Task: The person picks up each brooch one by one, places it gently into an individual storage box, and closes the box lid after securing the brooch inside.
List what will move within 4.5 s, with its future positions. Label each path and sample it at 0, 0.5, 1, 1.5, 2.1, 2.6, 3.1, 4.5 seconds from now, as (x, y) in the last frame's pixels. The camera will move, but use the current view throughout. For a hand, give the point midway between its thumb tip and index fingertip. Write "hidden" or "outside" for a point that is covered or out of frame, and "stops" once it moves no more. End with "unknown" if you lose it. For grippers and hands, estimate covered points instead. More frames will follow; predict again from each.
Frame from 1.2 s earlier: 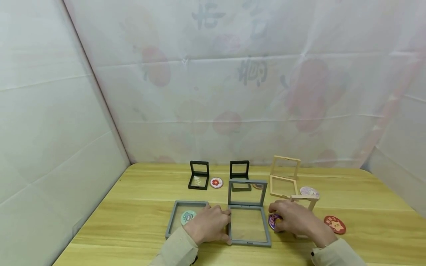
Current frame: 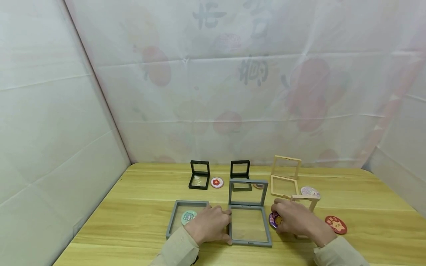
purple round brooch: (278, 220) (275, 219) (272, 218) (266, 217) (260, 219) (256, 222) (252, 223) (248, 223)
right hand: (279, 228) (278, 226) (275, 225) (269, 224) (263, 228) (260, 230) (255, 231) (249, 230)

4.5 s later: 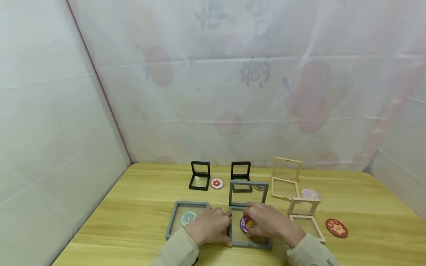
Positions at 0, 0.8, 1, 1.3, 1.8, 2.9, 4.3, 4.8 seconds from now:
left hand: (234, 241) (233, 239) (232, 237) (233, 230) (230, 219) (230, 197) (233, 187) (235, 189)
right hand: (249, 232) (250, 229) (253, 227) (256, 223) (261, 217) (268, 197) (269, 186) (268, 186)

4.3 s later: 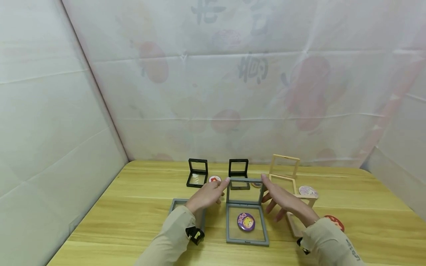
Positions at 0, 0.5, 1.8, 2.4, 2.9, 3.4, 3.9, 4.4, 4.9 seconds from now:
left hand: (230, 185) (233, 187) (236, 190) (235, 197) (234, 202) (234, 206) (233, 212) (229, 221) (232, 221)
right hand: (266, 184) (266, 184) (264, 197) (265, 201) (264, 206) (264, 209) (264, 215) (264, 218) (264, 220)

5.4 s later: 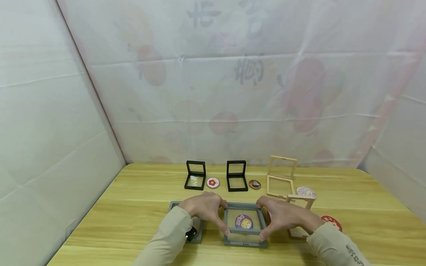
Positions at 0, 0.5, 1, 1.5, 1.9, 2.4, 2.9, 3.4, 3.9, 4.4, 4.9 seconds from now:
left hand: (231, 224) (230, 227) (230, 231) (229, 235) (228, 236) (227, 238) (227, 239) (226, 240) (228, 241) (228, 239) (226, 236)
right hand: (261, 224) (260, 225) (259, 227) (260, 230) (260, 232) (260, 234) (260, 234) (260, 234) (260, 235) (260, 234) (258, 230)

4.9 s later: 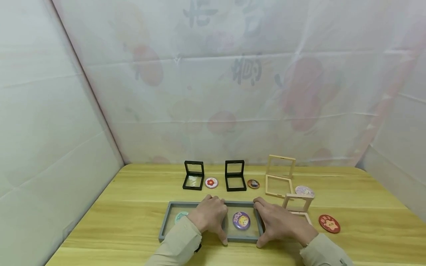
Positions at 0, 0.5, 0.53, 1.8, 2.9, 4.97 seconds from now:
left hand: (225, 237) (239, 219) (240, 219) (264, 227) (287, 235) (293, 237)
right hand: (256, 230) (261, 221) (262, 220) (287, 223) (310, 223) (331, 222)

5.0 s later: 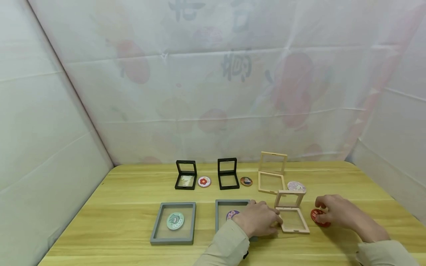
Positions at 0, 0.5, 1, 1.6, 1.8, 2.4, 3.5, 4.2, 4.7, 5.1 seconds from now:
red round brooch: (320, 217) (319, 217) (319, 216) (318, 215) (317, 215) (312, 214) (301, 216) (294, 217) stops

